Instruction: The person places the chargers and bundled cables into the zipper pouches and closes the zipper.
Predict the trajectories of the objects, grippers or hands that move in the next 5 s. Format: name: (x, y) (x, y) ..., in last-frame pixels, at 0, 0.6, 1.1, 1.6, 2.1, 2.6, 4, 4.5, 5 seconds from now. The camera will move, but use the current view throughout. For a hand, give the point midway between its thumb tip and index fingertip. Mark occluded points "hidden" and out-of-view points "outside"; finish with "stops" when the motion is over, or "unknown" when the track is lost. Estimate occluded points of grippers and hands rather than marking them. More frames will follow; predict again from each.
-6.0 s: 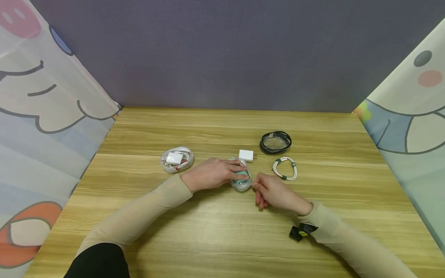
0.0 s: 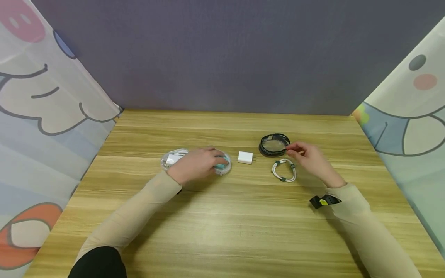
white-rimmed clear zipper pouch with blue charger: (219, 163) (213, 158) stops
black-rimmed clear zipper pouch: (275, 144) (275, 144) (274, 146) (272, 147) (270, 146) (269, 146) (266, 150) stops
white charger: (245, 158) (245, 158) (245, 158) (245, 158) (246, 157) (246, 158) (258, 152) (259, 154) (262, 154)
left hand: (220, 170) (214, 167) (225, 161) (239, 156) (244, 154) (244, 160) (256, 153) (257, 154) (260, 153)
right hand: (289, 152) (290, 145) (285, 147) (283, 150) (280, 149) (281, 146) (278, 145) (277, 141) (276, 139)

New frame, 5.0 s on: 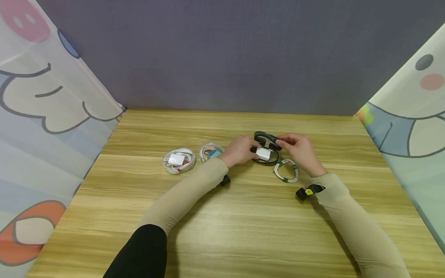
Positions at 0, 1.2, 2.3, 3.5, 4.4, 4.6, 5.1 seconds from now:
coiled white cable with green ties: (286, 171) (286, 171) (276, 175) (265, 151) stops
left hand: (262, 153) (279, 172) (272, 182) (259, 158) (257, 144) (257, 145) (256, 150)
right hand: (278, 140) (279, 139) (280, 141) (279, 141) (274, 149) (272, 153) (271, 157)

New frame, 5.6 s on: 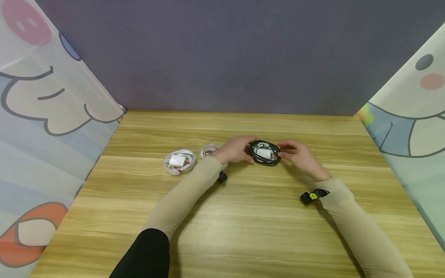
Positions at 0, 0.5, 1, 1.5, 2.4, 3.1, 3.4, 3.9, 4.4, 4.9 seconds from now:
black-rimmed clear zipper pouch: (264, 153) (262, 158) (259, 164) (255, 171) stops
white charger: (264, 154) (262, 158) (257, 165) (253, 172) stops
coiled white cable with green ties: (264, 151) (262, 157) (259, 163) (256, 170) stops
left hand: (259, 151) (258, 158) (254, 164) (251, 172) (246, 188) (251, 186) stops
right hand: (279, 151) (277, 158) (277, 161) (272, 164) (267, 167) (267, 166) (269, 167) (271, 168) (275, 173) (277, 181)

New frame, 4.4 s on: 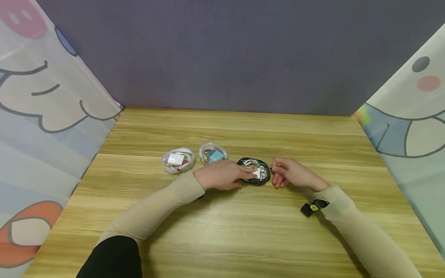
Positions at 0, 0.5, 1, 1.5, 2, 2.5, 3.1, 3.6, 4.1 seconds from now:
left hand: (250, 185) (250, 185) (248, 178) (246, 174) (249, 181) (249, 182) (249, 183) (250, 182) (255, 183)

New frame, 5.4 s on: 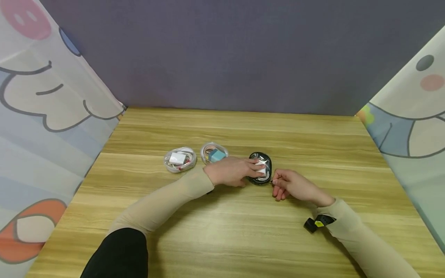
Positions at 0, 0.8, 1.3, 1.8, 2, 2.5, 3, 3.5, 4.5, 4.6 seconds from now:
right hand: (275, 186) (279, 177) (279, 170) (280, 171) (281, 171) (281, 172) (283, 175) (284, 180) (283, 175) (283, 173)

